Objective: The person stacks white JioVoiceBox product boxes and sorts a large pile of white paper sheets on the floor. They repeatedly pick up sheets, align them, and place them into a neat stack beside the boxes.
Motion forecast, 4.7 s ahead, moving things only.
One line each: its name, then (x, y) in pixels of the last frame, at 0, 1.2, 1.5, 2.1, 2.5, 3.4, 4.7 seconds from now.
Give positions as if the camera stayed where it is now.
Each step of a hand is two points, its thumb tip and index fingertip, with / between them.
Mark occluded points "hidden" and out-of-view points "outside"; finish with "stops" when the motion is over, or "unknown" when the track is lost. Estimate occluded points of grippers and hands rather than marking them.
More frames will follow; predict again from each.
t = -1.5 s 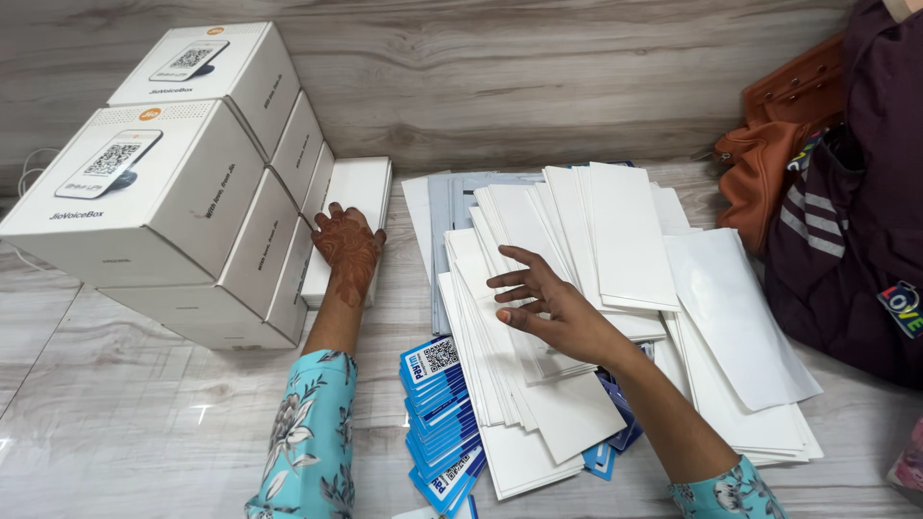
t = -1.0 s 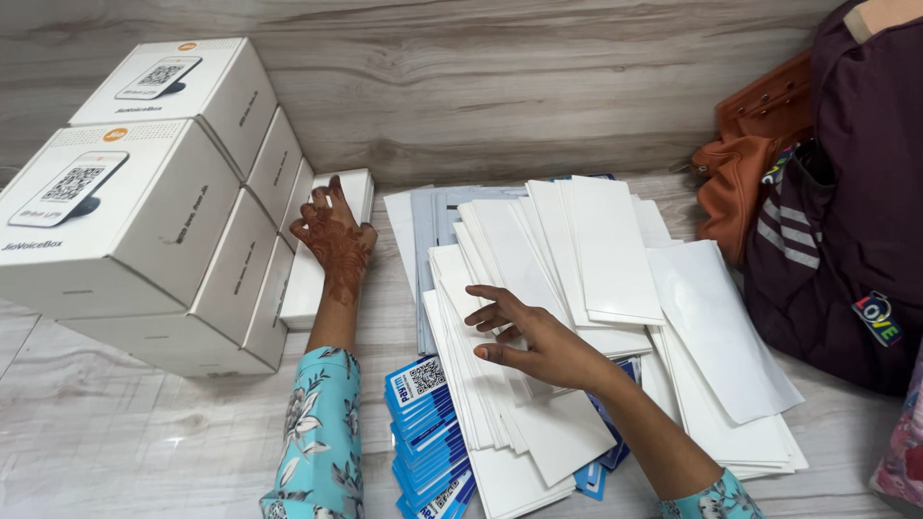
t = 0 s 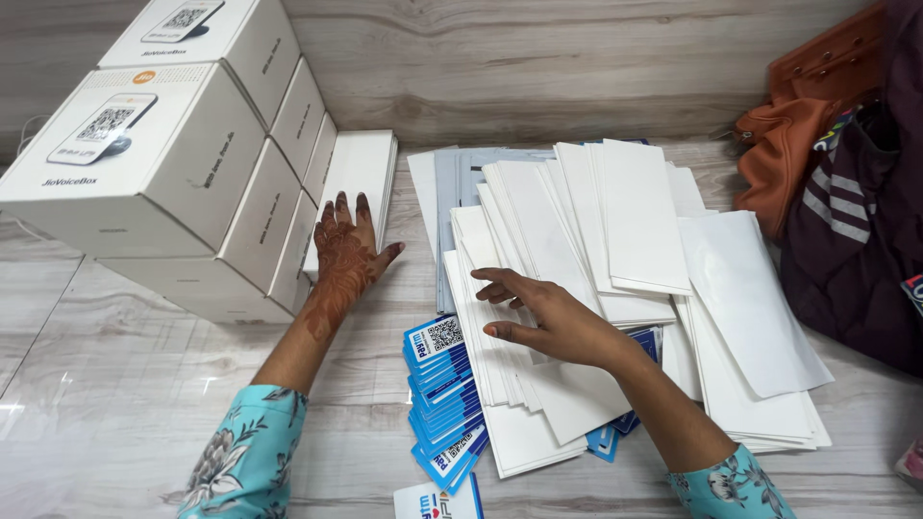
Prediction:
left hand: (407, 246)/(362, 195) (377, 267)/(358, 231) (356, 271)/(376, 243) (351, 275)/(368, 246) (334, 265)/(345, 233) (393, 207)/(335, 181) (392, 189)/(339, 166)
right hand: (485, 333)/(477, 276) (482, 335)/(476, 286) (481, 336)/(474, 286) (481, 339)/(473, 289) (480, 340)/(475, 289) (478, 341)/(471, 295) (479, 339)/(473, 298)

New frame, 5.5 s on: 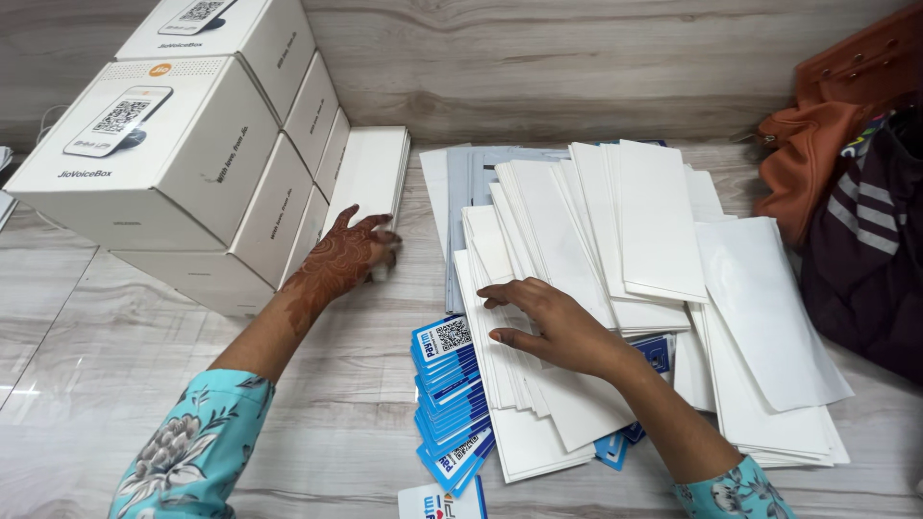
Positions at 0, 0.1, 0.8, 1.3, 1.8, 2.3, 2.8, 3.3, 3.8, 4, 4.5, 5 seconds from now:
bunch of long white paper sheets: (549, 231) (549, 231) (549, 231) (549, 231) (549, 231) (549, 231) (549, 231) (549, 231) (549, 231) (549, 231) (571, 247) (539, 243)
left hand: (361, 268)/(402, 254) (361, 269)/(386, 273) (341, 270)/(395, 231) (360, 266)/(392, 260) (361, 282)/(395, 262) (358, 283)/(390, 266) (334, 321)/(276, 309) (306, 306)/(176, 284) (516, 332)/(533, 302) (573, 232)/(541, 181) (571, 244)/(524, 201) (528, 237)/(476, 214)
right hand: (492, 342)/(487, 297) (492, 341)/(487, 296) (495, 340)/(489, 296) (494, 340)/(489, 298) (493, 340)/(487, 299) (495, 343)/(489, 300) (497, 342)/(492, 305) (496, 335)/(492, 305) (543, 305)/(547, 254) (610, 275)/(636, 223) (590, 276)/(633, 228) (541, 304)/(557, 231)

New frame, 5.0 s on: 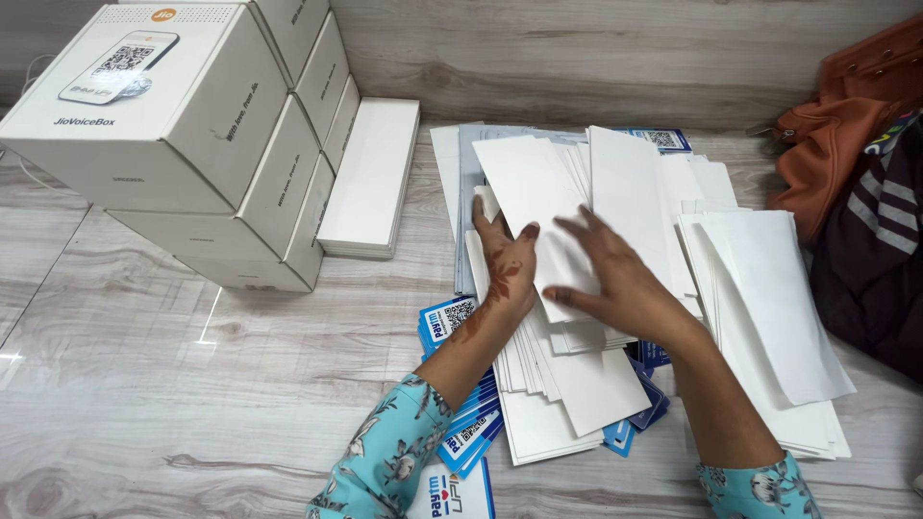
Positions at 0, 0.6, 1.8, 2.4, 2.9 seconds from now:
bunch of long white paper sheets: (548, 231) (669, 137) (513, 229) (619, 210) (551, 199)
left hand: (535, 224)/(481, 197) (639, 278)/(547, 128) (486, 178)/(518, 181) (595, 317)/(570, 145) (553, 310)/(544, 145)
right hand: (547, 293)/(567, 219) (607, 257)/(616, 254) (531, 296)/(531, 229) (524, 331)/(537, 276) (525, 329)/(551, 209)

